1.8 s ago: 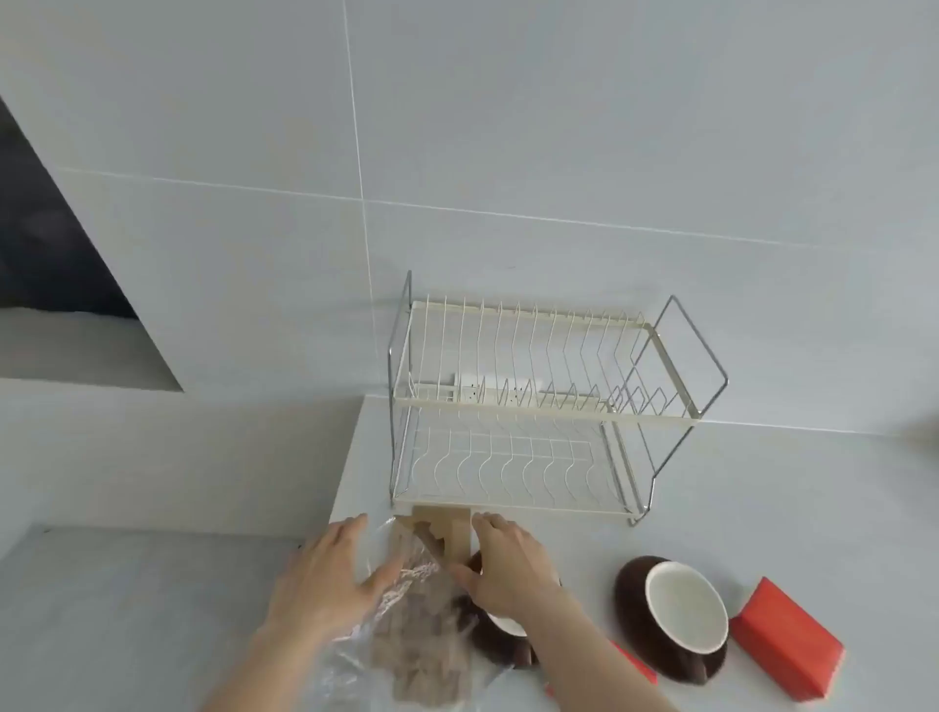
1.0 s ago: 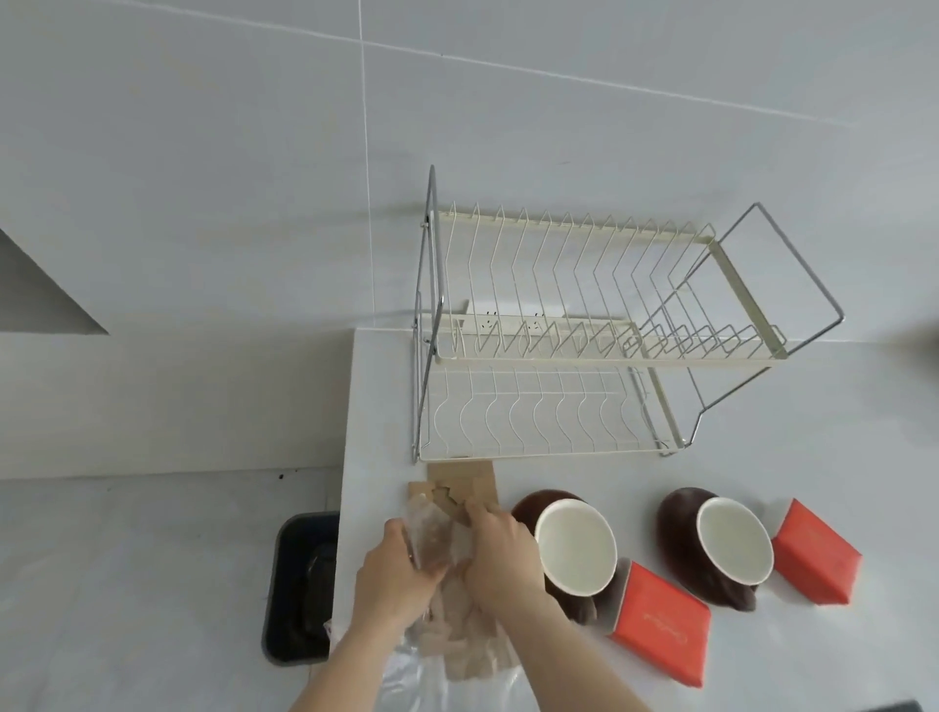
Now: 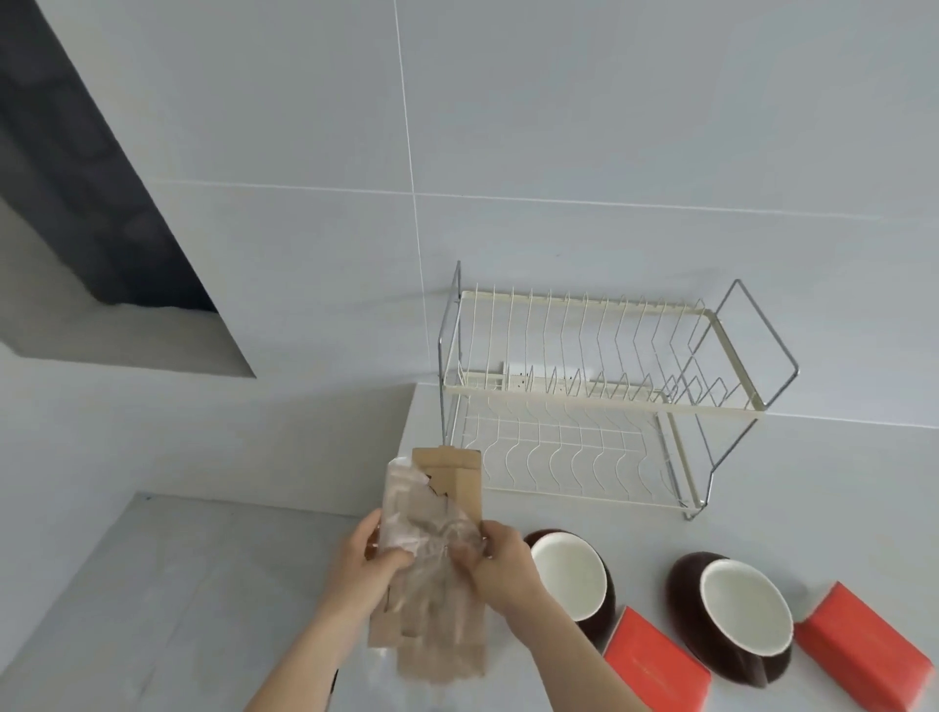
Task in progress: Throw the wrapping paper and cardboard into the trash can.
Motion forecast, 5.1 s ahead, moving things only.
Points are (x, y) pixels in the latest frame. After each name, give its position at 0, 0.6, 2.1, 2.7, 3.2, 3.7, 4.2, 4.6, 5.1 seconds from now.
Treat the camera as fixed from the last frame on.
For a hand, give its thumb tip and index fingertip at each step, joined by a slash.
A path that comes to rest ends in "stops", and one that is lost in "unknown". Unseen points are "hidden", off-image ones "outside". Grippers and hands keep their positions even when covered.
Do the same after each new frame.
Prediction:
clear plastic wrap and brown cardboard: (433, 568) (425, 581) (353, 662) (368, 628) (365, 635) (377, 616) (375, 630) stops
left hand: (415, 562)/(413, 518) (408, 591)/(383, 561) (303, 626)/(312, 620) (335, 609)/(338, 617) (329, 635)/(328, 628) (358, 625)/(363, 602) (321, 602)/(322, 578) (284, 557)/(283, 527) (301, 483)/(301, 452)
right hand: (448, 539)/(459, 556) (454, 582)/(451, 515) (344, 614)/(361, 608) (369, 583)/(393, 574) (359, 598)/(375, 585) (371, 597)/(383, 572) (343, 587)/(363, 562) (304, 558)/(329, 522) (339, 481)/(369, 442)

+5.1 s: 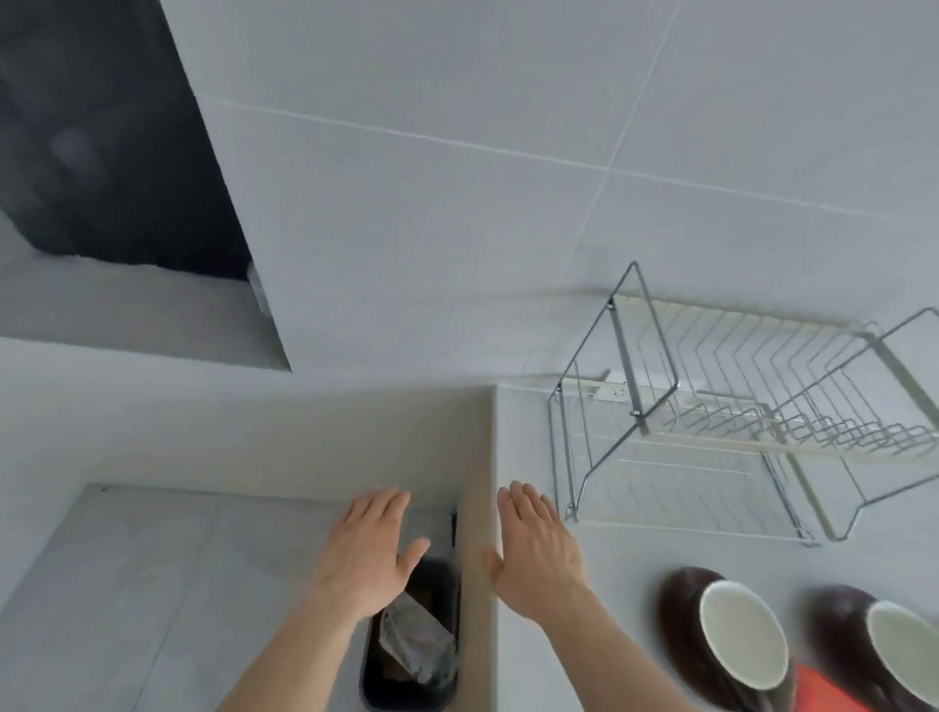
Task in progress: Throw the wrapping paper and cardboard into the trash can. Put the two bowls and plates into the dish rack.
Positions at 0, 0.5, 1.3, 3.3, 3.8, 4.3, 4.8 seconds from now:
brown and white cup with saucer: (732, 639) (732, 639) (723, 641) (682, 445) (655, 419) stops
left hand: (425, 534)/(405, 486) (666, 585)/(618, 525) (734, 624)/(664, 590) (665, 432)/(655, 453) unknown
right hand: (482, 534)/(505, 479) (738, 601)/(751, 548) (775, 628)/(774, 622) (706, 432)/(742, 462) (682, 413)/(706, 440) (680, 408)/(704, 429) (686, 400)/(710, 370)

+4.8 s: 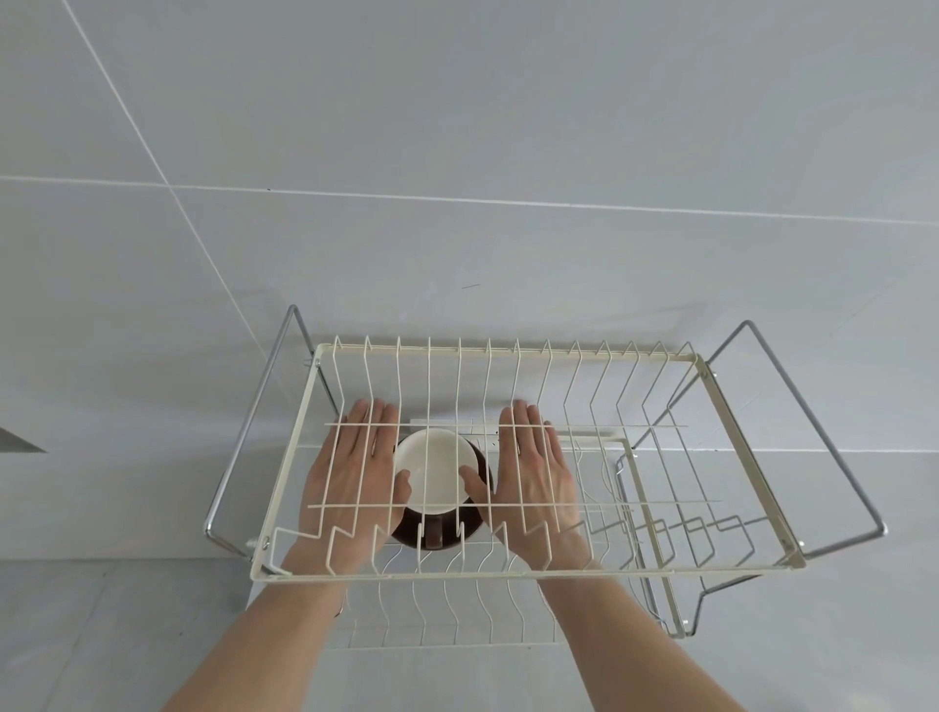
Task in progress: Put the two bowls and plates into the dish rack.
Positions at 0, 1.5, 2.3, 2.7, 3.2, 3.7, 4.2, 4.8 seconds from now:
brown and white cup with saucer: outside outside outside outside outside (614, 683) (585, 559) (579, 490)
left hand: (400, 468)/(385, 415) outside/(557, 612) outside outside outside (567, 663)/(550, 664) (550, 541)/(535, 546) unknown
right hand: (466, 461)/(514, 412) outside/(731, 658) outside outside outside (642, 649)/(649, 682) (624, 546)/(635, 585) (611, 488)/(617, 510)

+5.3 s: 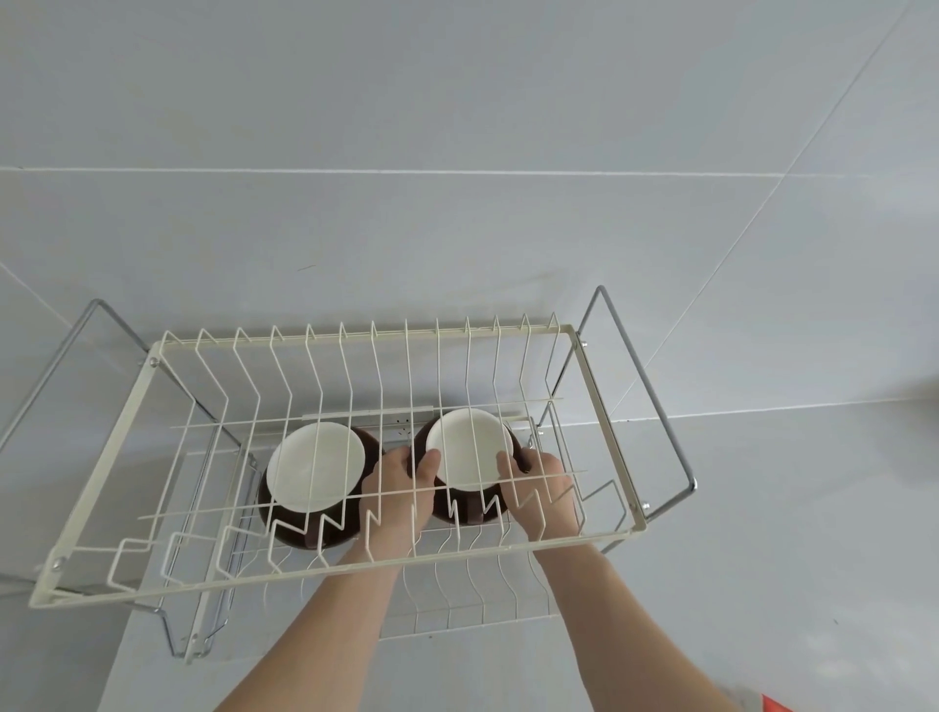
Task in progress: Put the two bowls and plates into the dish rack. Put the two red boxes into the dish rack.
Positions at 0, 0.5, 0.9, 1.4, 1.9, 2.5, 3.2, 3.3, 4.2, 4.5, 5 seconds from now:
red box: outside outside outside outside outside outside outside outside outside outside (533, 545)
red box: (772, 705) (772, 705) (772, 705) (772, 705) (772, 705) (772, 705) (772, 705) (772, 705) (688, 699) (683, 663) (724, 495)
left hand: (433, 455)/(425, 480) (436, 453)/(409, 417) (437, 454)/(415, 405) (439, 475)/(406, 431) (427, 597)/(383, 510) outside/(402, 667) outside outside outside outside outside/(587, 537)
right hand: (505, 457)/(507, 477) (502, 463)/(513, 428) (494, 458)/(517, 401) (486, 487)/(512, 433) (470, 583)/(504, 505) outside/(598, 703) outside outside outside/(764, 689) outside/(758, 660) (766, 646)/(876, 510)

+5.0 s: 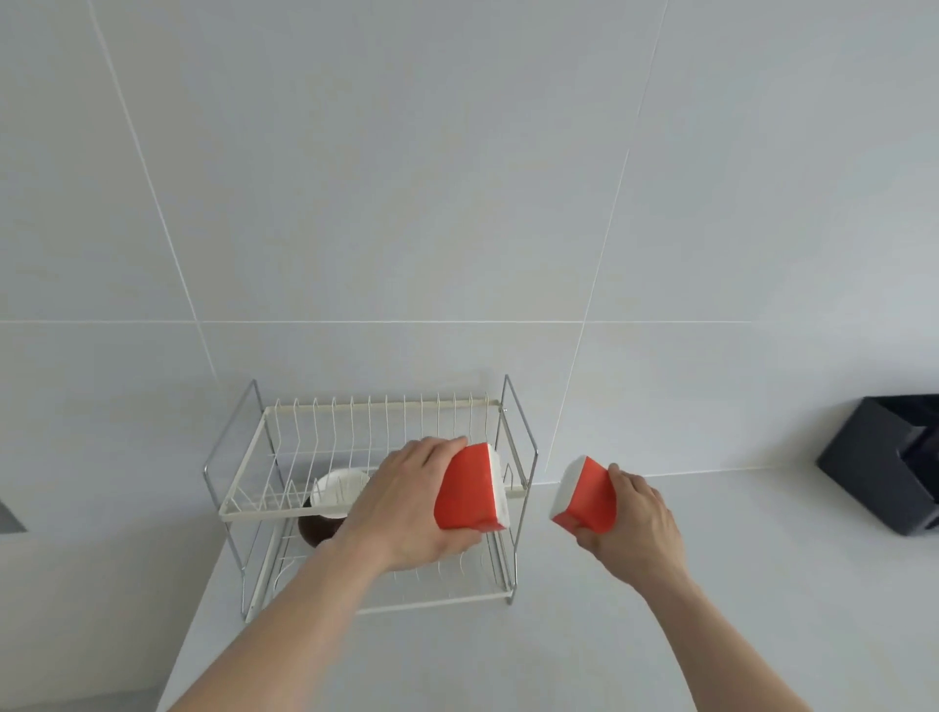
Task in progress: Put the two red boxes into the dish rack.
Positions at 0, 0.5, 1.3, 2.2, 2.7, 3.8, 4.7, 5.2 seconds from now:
red box: (465, 489) (381, 394) (338, 436) (348, 465) stops
red box: (591, 496) (531, 387) (455, 425) (443, 446) stops
left hand: (493, 534)/(467, 432) (393, 429)/(366, 347) (343, 458)/(328, 393) (349, 478)/(343, 418) (346, 471)/(346, 411) (345, 466)/(347, 411) (345, 468)/(346, 413) (350, 460)/(346, 406)
right hand: (573, 526)/(618, 460) (502, 414)/(549, 342) (439, 449)/(449, 388) (431, 462)/(433, 407) (429, 462)/(432, 413) (430, 460)/(432, 411) (430, 460)/(433, 412) (421, 450)/(433, 400)

